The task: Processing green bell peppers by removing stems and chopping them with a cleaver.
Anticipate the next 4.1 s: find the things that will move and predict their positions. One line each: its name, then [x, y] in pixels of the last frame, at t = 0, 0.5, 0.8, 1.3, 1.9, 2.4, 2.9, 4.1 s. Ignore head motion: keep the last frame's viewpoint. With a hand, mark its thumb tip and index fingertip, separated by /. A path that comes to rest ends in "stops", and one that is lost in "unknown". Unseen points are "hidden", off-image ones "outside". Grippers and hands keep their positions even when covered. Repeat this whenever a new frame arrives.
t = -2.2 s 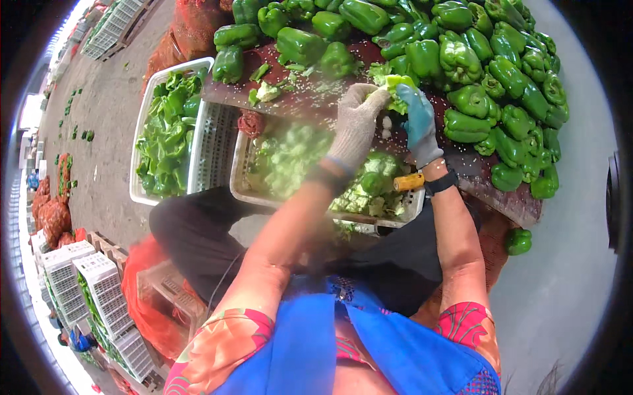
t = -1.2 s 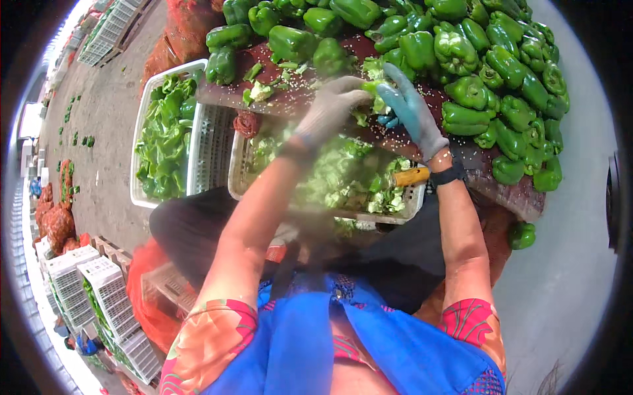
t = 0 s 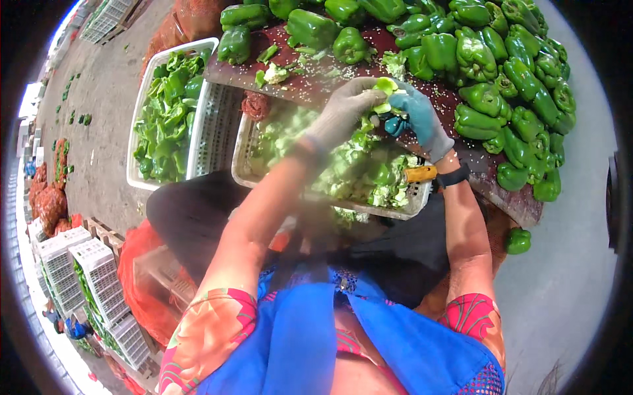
small torn green pepper piece: [385, 93] [397, 93] [391, 90] [401, 101] [402, 93] [359, 116] [353, 125] hidden
left hand: [383, 93]/[387, 85] [388, 102]/[379, 85] [381, 93]/[379, 86] [396, 117]/[402, 99] [399, 100]/[400, 88] [385, 117]/[387, 87] [371, 124]/[370, 98] [160, 76]/[160, 71]
right hand: [395, 97]/[380, 82] [395, 97]/[392, 93] [392, 97]/[389, 88] [405, 107]/[399, 100] [418, 88]/[409, 87] [435, 78]/[442, 73] [384, 102]/[380, 76] [379, 167]/[367, 153]

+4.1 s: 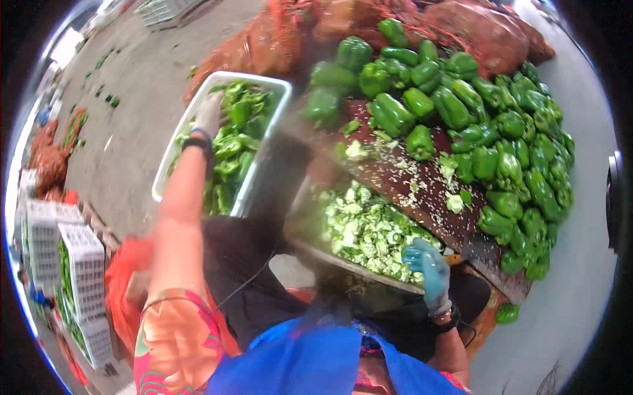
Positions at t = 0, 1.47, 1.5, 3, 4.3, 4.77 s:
green bell pepper: hidden hidden hidden [483, 127] [428, 184] [416, 194]
left hand: [214, 100]/[212, 94] [420, 202]/[421, 193] [428, 198]/[427, 191] [473, 130]/[476, 134] [428, 206]/[421, 170] [416, 199]/[415, 189]
right hand: [419, 253]/[410, 240] [427, 210]/[428, 205] [431, 206]/[431, 201] [440, 207]/[422, 206] [437, 197]/[430, 191] [427, 208]/[432, 181]

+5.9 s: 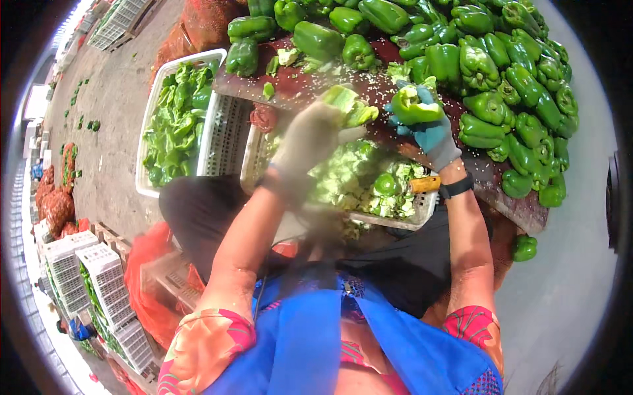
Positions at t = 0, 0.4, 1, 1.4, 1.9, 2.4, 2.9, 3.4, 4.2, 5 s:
green bell pepper: [415, 107] [422, 112] [427, 123] stops
green pepper wall section: [348, 106] [343, 128] [368, 149] [375, 166] [359, 159] [371, 161] [366, 167] [342, 154] [361, 182] [299, 147]
left hand: [334, 105]/[347, 93] [333, 141]/[340, 122] [366, 148]/[367, 131] [361, 159]/[370, 143] [363, 173]/[353, 164] [339, 168]/[349, 170] [352, 165]/[361, 152] [342, 177]/[356, 170] [358, 213]/[371, 206] [302, 163]/[306, 155]
right hand: [424, 89]/[398, 87] [438, 100]/[441, 86] [385, 167]/[384, 150] [398, 170]/[381, 156] [380, 175]/[376, 157] [384, 177]/[385, 159] [385, 173]/[379, 158] [403, 169]/[400, 144] [377, 178]/[378, 149] [418, 178]/[407, 163]

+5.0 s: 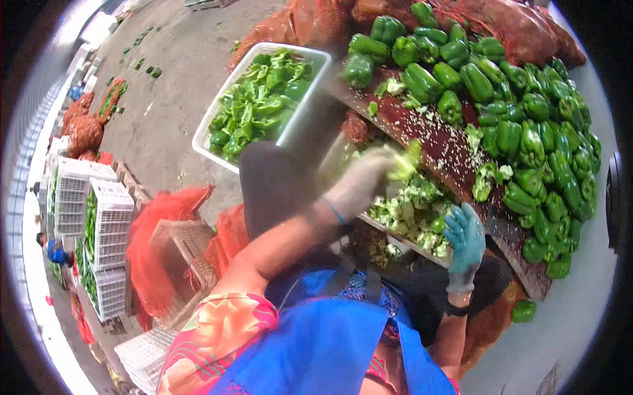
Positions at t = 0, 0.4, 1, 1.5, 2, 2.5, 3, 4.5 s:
large green bell pepper: [532, 146] [532, 146] [532, 146] [532, 146] [532, 146] [538, 144] [510, 172] [452, 169]
left hand: [402, 175]/[406, 171] [290, 65]/[297, 66] [471, 201]/[472, 166] [495, 179]/[489, 166] [516, 165]/[524, 141] [525, 151]/[540, 131] [495, 175]/[526, 164] [452, 164]/[448, 148]
right hand: [474, 218]/[466, 205] [459, 219]/[450, 204] [466, 238]/[454, 228] [484, 239]/[472, 221] [511, 232]/[501, 215] [546, 224]/[534, 204] [514, 173]/[513, 158] [450, 172]/[455, 156]

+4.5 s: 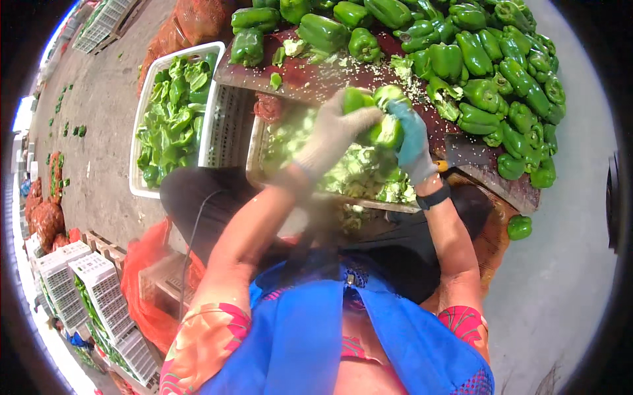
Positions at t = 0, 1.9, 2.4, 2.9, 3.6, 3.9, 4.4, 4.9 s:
large green bell pepper: [384, 118] [454, 103] [428, 102] [435, 101] [410, 95] [394, 101] [391, 115] [382, 102]
broad green pepper piece: [356, 102] [211, 74] hidden hidden hidden hidden hidden hidden
left hand: [380, 114]/[371, 96] [215, 73]/[236, 70] [401, 101]/[392, 106] [425, 110]/[418, 100] [399, 102]/[396, 83] [392, 106]/[368, 70] [379, 113]/[386, 76] [360, 81]/[345, 61]
right hand: [384, 120]/[385, 101] [470, 97]/[447, 83] [428, 101]/[430, 83] [430, 104]/[435, 83] [398, 99]/[407, 78] [403, 102]/[407, 76] [384, 106]/[386, 92] [390, 119]/[385, 101]

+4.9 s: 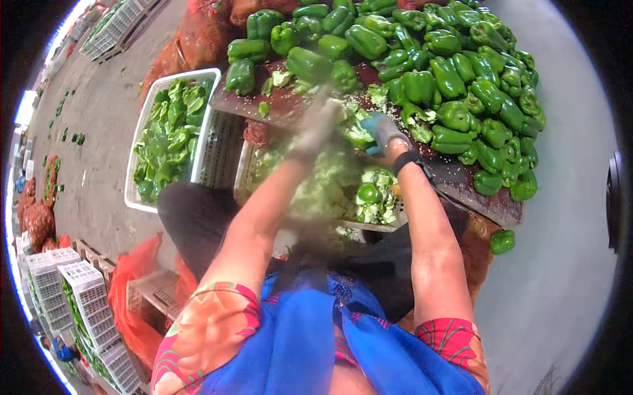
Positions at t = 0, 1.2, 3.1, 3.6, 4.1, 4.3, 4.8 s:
large green bell pepper: [357, 126] [373, 127] [365, 132] [366, 132] [373, 124] [376, 117] [376, 105]
left hand: [336, 108]/[324, 90] [353, 143]/[354, 131] [324, 109]/[326, 104] [356, 142]/[354, 140] [314, 140]/[306, 129] [348, 122]/[346, 112] [374, 113]/[363, 75]
right hand: [366, 143]/[362, 126] [376, 127]/[379, 110] [378, 136]/[376, 118] [373, 134]/[373, 117] [387, 129]/[390, 112] [391, 122]/[392, 100] [423, 124]/[433, 92]

